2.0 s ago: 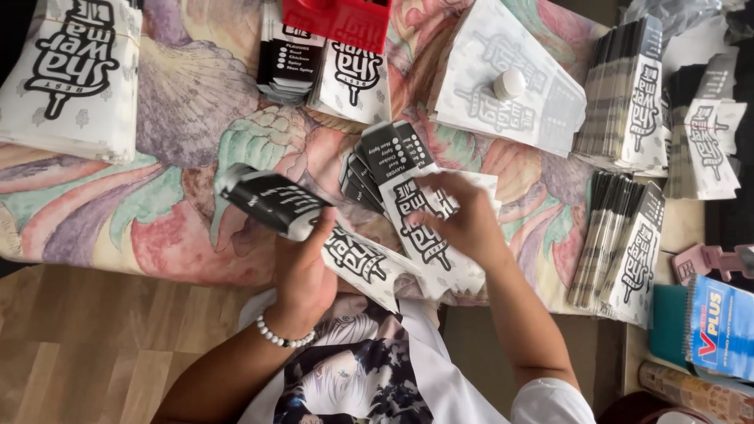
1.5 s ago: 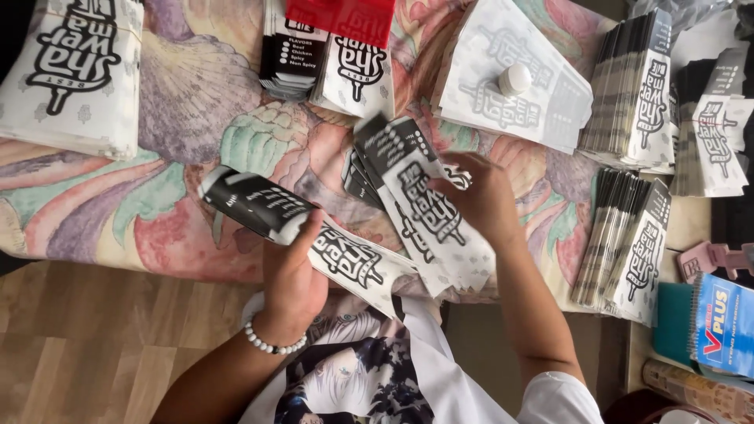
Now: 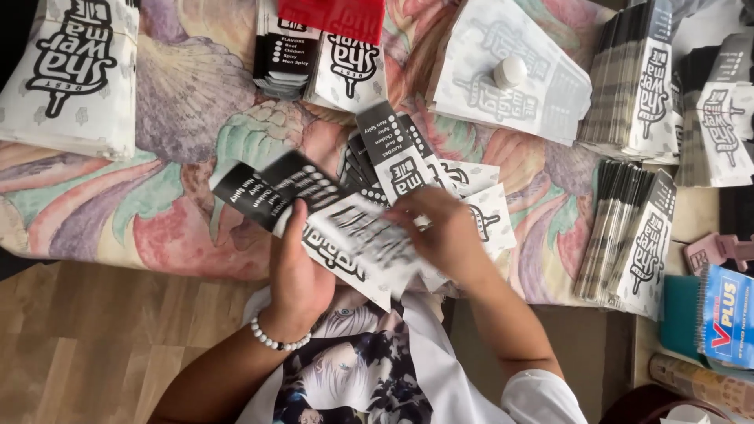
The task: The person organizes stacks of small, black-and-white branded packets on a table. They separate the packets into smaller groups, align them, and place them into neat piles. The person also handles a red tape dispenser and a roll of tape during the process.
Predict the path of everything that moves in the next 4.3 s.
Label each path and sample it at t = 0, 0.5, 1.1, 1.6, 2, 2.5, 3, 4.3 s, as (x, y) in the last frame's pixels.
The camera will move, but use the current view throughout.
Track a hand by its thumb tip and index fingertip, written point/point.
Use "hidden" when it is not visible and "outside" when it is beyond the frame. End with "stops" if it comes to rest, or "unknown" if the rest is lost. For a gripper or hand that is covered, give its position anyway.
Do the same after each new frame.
pile of black-and-white shawarma packets: (430, 194) (430, 194) (424, 210) (419, 211) (414, 208) (420, 201) (410, 202) (402, 218)
small bunch of black-and-white packets: (309, 233) (344, 232) hidden hidden hidden hidden hidden hidden
thin bunch of printed paper packets: (648, 241) (648, 241) (648, 241) (648, 241) (648, 241) (648, 241) (648, 241) (686, 229)
left hand: (307, 204)/(317, 200) (318, 209)/(351, 193) (414, 279)/(485, 188) (403, 271)/(444, 172) (419, 279)/(438, 169) (406, 261)/(470, 176) (386, 243)/(414, 189) (444, 229)/(479, 149)
right hand: (389, 213)/(392, 213) (415, 244)/(409, 195) (459, 289)/(512, 186) (453, 277)/(524, 205) (440, 264)/(514, 203) (445, 270)/(522, 197) (437, 268)/(442, 178) (721, 267)/(706, 261)

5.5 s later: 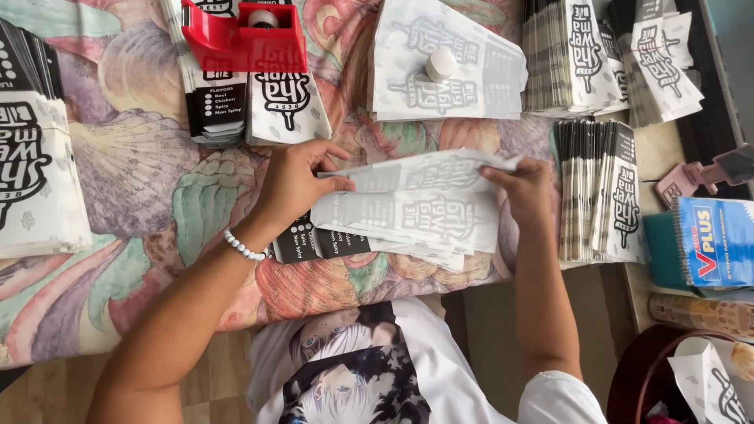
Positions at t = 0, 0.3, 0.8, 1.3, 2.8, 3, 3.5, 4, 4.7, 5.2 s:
thin bunch of printed paper packets: (412, 198) (486, 207) (426, 201) (475, 174) (392, 186) (402, 169) (427, 181) (533, 188) hidden hidden
left hand: (352, 184)/(345, 160) (338, 212)/(341, 199) (359, 215)/(370, 183) (327, 230)/(337, 212) (308, 150)/(307, 145) (312, 153)/(313, 144) (317, 177)/(330, 165) (324, 206)/(335, 199) (376, 217)/(391, 174) (376, 232)/(393, 196)
right hand: (481, 174)/(496, 167) (604, 184)/(622, 178) (508, 181)/(527, 155) (558, 166)/(562, 168) (458, 197)/(480, 119) (459, 171)/(485, 118) (485, 177)/(491, 146) (620, 172)/(627, 167) (549, 183)/(588, 151) (592, 197)/(600, 200)

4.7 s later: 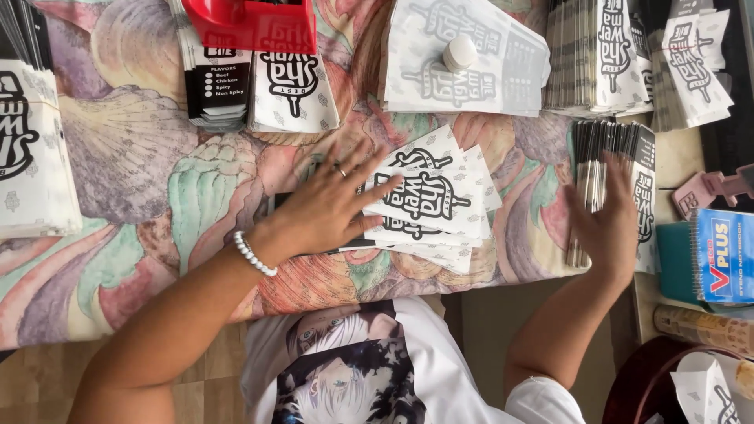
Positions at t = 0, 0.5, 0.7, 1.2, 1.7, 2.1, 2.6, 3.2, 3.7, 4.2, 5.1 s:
pile of black-and-white shawarma packets: (391, 206) (391, 206) (391, 206) (391, 206) (391, 206) (391, 206) (391, 206) (391, 206) (391, 206) (393, 218) (412, 146)
thin bunch of printed paper packets: (642, 194) (633, 188) (637, 187) (530, 201) (417, 216) (434, 194) (551, 212) (467, 200) (429, 199) hidden hidden
left hand: (381, 216)/(400, 171) (380, 230)/(400, 193) (382, 235)/(403, 197) (367, 211)/(370, 161) (355, 185)/(358, 182) (350, 183)/(348, 176) (328, 188)/(340, 188) (341, 197)/(353, 196) (307, 216)/(293, 208) (359, 274)/(386, 176) (421, 252)/(397, 158)
right hand: (565, 189)/(610, 157) (605, 202)/(614, 207) (634, 223)/(631, 195) (552, 218)/(567, 210) (501, 228)/(510, 163) (495, 177)/(511, 171) (677, 211)/(708, 185) (573, 192)/(577, 184) (516, 194)/(525, 189) (416, 227)/(410, 153) (442, 162)/(458, 156)

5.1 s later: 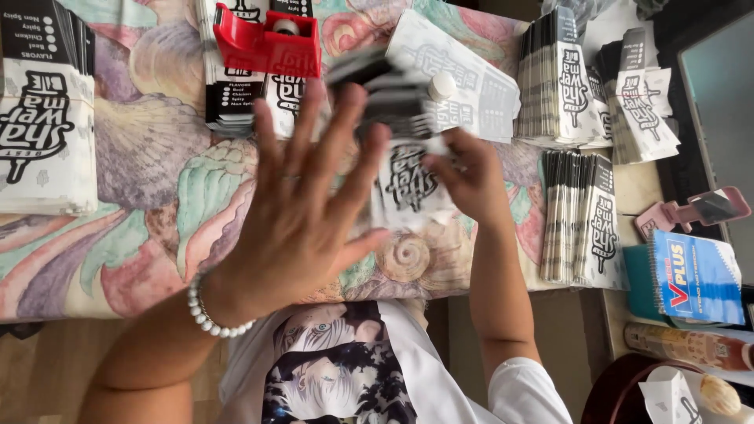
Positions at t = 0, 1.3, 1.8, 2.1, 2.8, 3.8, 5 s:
pile of black-and-white shawarma packets: (395, 141) (416, 179) (408, 180) (405, 191) (414, 165) (413, 153) (425, 163)
left hand: (398, 223)/(377, 126) (416, 225)/(376, 127) (402, 222)/(389, 178) (395, 218)/(394, 169) (401, 210)/(390, 142) (391, 194)/(381, 184) (368, 203)/(382, 173)
right hand: (421, 160)/(435, 157) (467, 231)/(418, 176) (457, 229)/(435, 169) (457, 221)/(436, 174) (461, 201)/(441, 158) (425, 211)/(417, 167) (420, 177)/(418, 150)

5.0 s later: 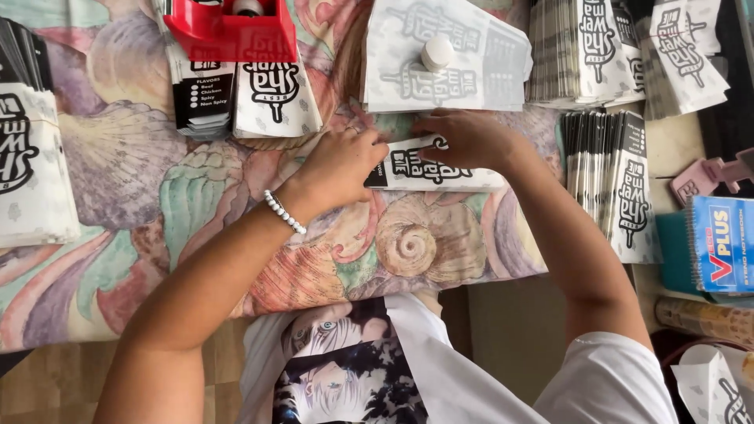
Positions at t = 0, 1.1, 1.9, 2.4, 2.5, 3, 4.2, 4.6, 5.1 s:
left hand: (364, 196)/(376, 162) (367, 193)/(372, 173) (356, 194)/(356, 154) (355, 197)/(355, 161) (355, 196)/(354, 161) (357, 193)/(355, 163) (389, 181)/(393, 139) (390, 183)/(394, 140) (394, 186)/(389, 140)
right hand: (418, 165)/(414, 133) (442, 195)/(425, 133) (467, 199)/(438, 118) (443, 209)/(437, 114) (421, 199)/(422, 127) (393, 194)/(389, 150) (410, 192)/(407, 153) (444, 185)/(436, 179) (467, 191)/(462, 187)

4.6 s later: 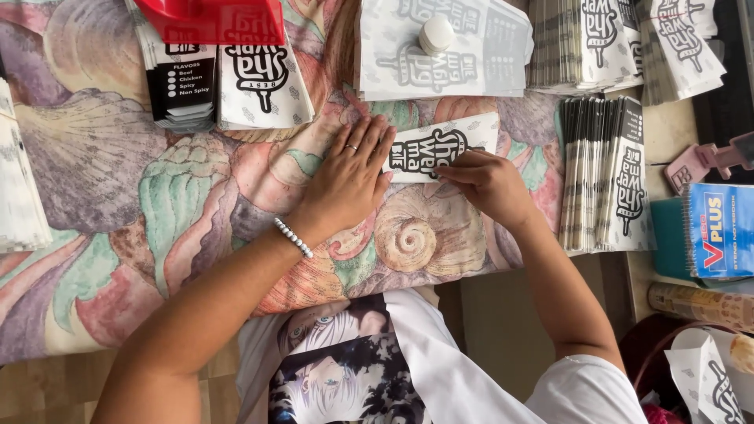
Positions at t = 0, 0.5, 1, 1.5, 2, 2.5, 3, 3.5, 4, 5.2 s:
left hand: (389, 176)/(393, 130) (392, 179)/(387, 131) (391, 186)/(388, 145) (394, 173)/(392, 134) (388, 172)/(401, 132) (408, 173)/(407, 131) (407, 178)/(405, 129) (408, 178)/(409, 127) (402, 185)/(400, 159) (338, 177)/(352, 146)
right hand: (444, 177)/(436, 171) (468, 183)/(462, 179) (447, 182)/(446, 138) (411, 182)/(406, 139) (411, 185)/(403, 136) (412, 184)/(408, 145) (451, 181)/(446, 130) (472, 169)/(476, 109) (441, 187)/(426, 127) (486, 191)/(492, 112)

